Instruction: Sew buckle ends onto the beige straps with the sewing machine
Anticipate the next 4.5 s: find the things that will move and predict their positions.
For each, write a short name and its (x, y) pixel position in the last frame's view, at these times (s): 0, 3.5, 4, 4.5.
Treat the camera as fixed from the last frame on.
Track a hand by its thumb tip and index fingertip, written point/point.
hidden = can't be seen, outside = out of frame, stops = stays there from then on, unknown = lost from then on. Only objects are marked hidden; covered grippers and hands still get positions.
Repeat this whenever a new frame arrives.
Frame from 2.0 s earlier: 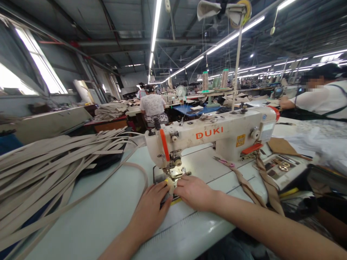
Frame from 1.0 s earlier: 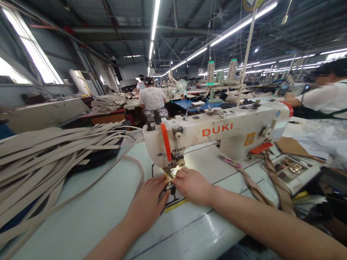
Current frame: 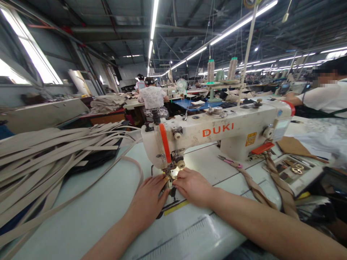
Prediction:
right hand: (175, 187)/(175, 188) outside unknown

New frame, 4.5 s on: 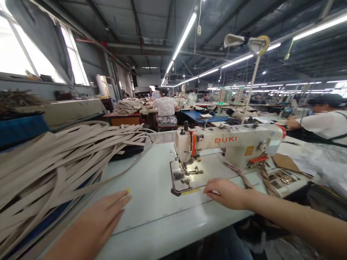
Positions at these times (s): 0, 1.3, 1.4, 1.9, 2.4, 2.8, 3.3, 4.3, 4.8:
long beige strap: (100, 184) (145, 159) (144, 160) (145, 159) (144, 160) (143, 162) (139, 164) (143, 160) (144, 160)
pink thread snips: hidden (232, 166) (232, 166) (232, 166) (232, 166) (232, 166) (221, 168) (193, 175) (186, 174)
left hand: (134, 204)/(141, 196) (180, 165)/(183, 167) (181, 164)/(184, 165) (179, 172)/(179, 172) (181, 173)/(182, 175) (182, 174)/(182, 176) (183, 174)/(183, 178) (180, 171)/(179, 175) (180, 171)/(179, 176)
right hand: (208, 194)/(205, 197) (202, 167)/(200, 168) (203, 166)/(200, 168) (202, 167)/(200, 169) (201, 168)/(199, 170) (203, 168)/(200, 170) (217, 160)/(217, 161) (191, 179)/(195, 178) (184, 176)/(189, 177)

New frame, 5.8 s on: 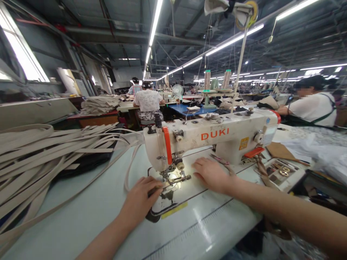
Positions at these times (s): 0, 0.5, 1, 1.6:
long beige strap: (93, 182) (94, 183) (99, 179) (100, 177)
right hand: (194, 174)/(193, 172) (171, 190)/(170, 189) (172, 191)/(172, 191) (171, 191)/(172, 191)

